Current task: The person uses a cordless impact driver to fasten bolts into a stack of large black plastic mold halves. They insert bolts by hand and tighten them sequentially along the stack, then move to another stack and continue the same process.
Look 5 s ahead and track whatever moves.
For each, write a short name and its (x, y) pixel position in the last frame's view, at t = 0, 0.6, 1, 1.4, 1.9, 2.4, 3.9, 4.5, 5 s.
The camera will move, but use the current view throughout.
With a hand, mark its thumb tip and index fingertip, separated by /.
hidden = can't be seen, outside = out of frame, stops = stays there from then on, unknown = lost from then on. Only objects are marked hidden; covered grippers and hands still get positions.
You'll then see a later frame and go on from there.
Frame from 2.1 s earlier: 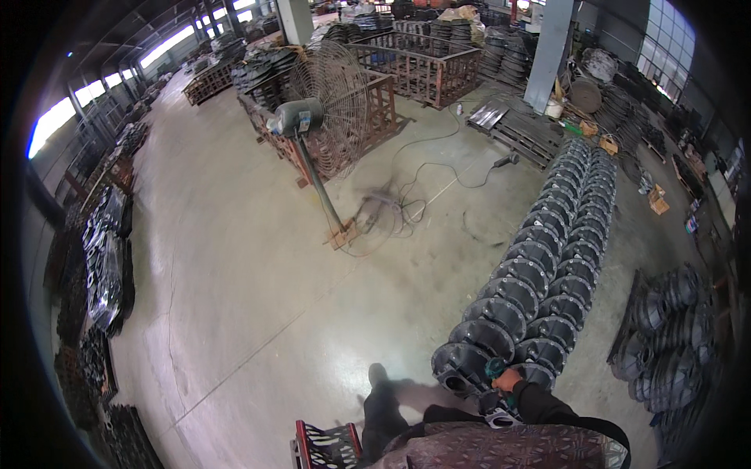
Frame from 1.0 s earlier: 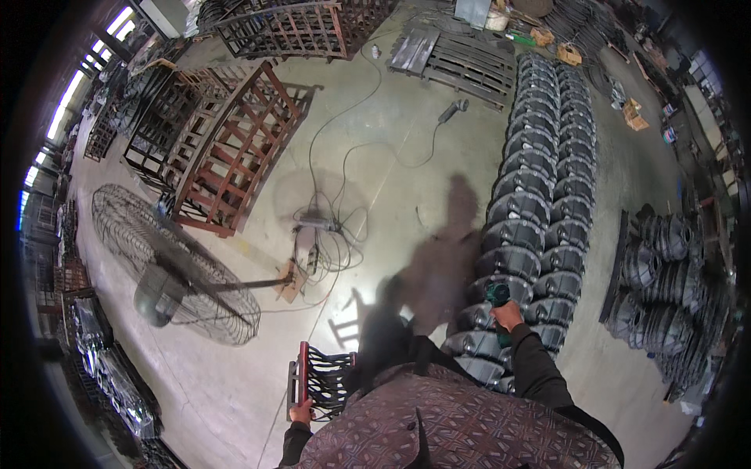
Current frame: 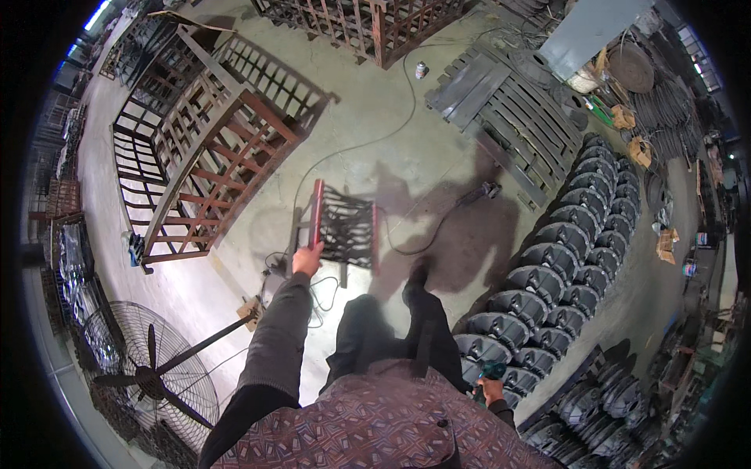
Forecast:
red and black folding stool: (345, 229) (398, 169) (386, 158) stops
teal cordless impact driver: (492, 373) (493, 363) (487, 334) (488, 298) (484, 260) (515, 223) (404, 115) (316, 229) (269, 333)
left hand: (324, 245)/(317, 256) (377, 208)/(372, 224) (307, 257)/(307, 268) (299, 249)/(302, 255) (292, 262)/(297, 270) (312, 235)/(317, 241) (459, 313)/(466, 309) (430, 373)/(433, 366) (436, 348)/(434, 340)
right hand: (478, 380)/(477, 382) (479, 367)/(481, 368) (475, 342)/(475, 345) (475, 305)/(474, 306) (470, 275)/(474, 276) (508, 235)/(509, 239) (416, 127)/(416, 125) (321, 241)/(321, 236) (283, 337)/(280, 333)

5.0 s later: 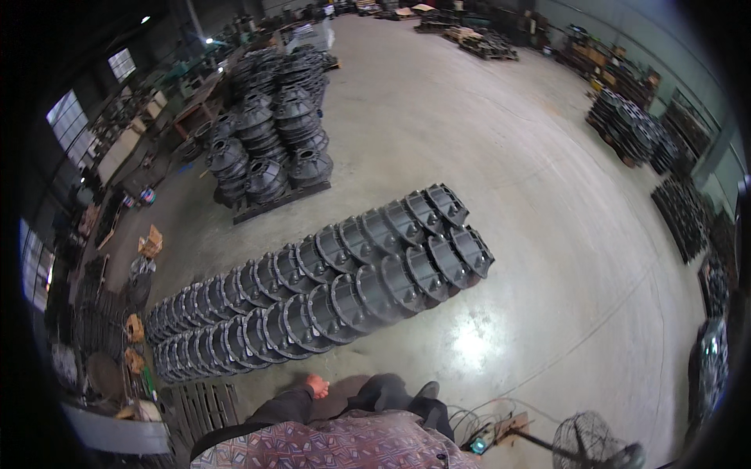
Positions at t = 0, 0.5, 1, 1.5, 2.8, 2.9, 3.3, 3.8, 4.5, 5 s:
teal cordless impact driver: (478, 447) (518, 317) (518, 239) (508, 213) (475, 215) (475, 214) (474, 213) (474, 213) (487, 206) (506, 245)
left hand: (330, 383)/(328, 389) (383, 351)/(387, 363) (432, 266)/(428, 273) (505, 285)/(499, 284) stops
right hand: (467, 440)/(469, 442) (512, 327)/(513, 326) (518, 249)/(517, 251) (511, 222)/(511, 223) (478, 222)/(477, 223) (478, 221)/(478, 222) (479, 221)/(478, 221) (479, 221)/(478, 221) (492, 215)/(489, 215) (508, 253)/(506, 254)

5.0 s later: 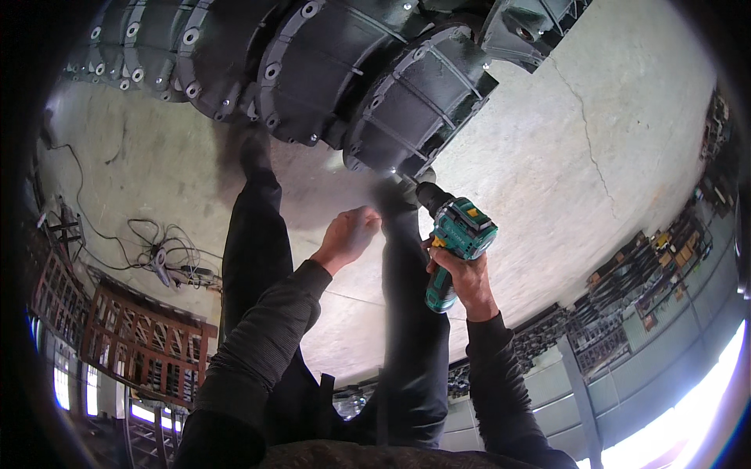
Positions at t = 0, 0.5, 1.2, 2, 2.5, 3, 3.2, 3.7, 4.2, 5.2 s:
teal cordless impact driver: (460, 231) (446, 229) (446, 228) (449, 223) (464, 224) (437, 251) (404, 217) (384, 198) stops
left hand: (375, 222)/(374, 221) (375, 220)/(371, 222) (377, 228)/(375, 222) (372, 230)/(373, 225) (371, 223)/(367, 219) (363, 219)/(361, 220) (349, 213)/(348, 215) (341, 205)/(339, 211) (337, 200)/(335, 202) (338, 207)/(337, 206)
right hand: (435, 251)/(436, 235) (418, 247)/(420, 231) (422, 240)/(426, 236) (425, 241)/(429, 229) (442, 246)/(446, 223) (408, 266)/(415, 244) (376, 240)/(382, 218) (355, 223)/(360, 204) (359, 219)/(367, 206) (362, 212)/(366, 205)

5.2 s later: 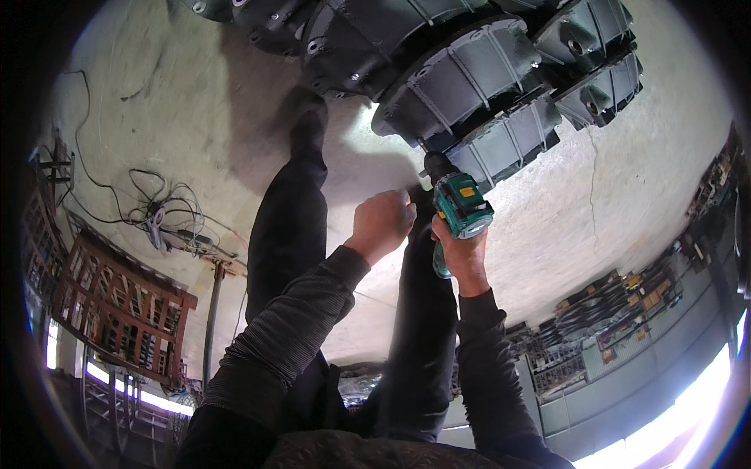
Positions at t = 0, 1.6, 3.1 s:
teal cordless impact driver: (460, 208) (584, 124) (620, 172)
left hand: (408, 207)/(402, 205) (429, 197)/(420, 199) (428, 198)/(417, 202)
right hand: (436, 217)/(439, 211) (557, 137)/(553, 129) (592, 174)/(592, 156)

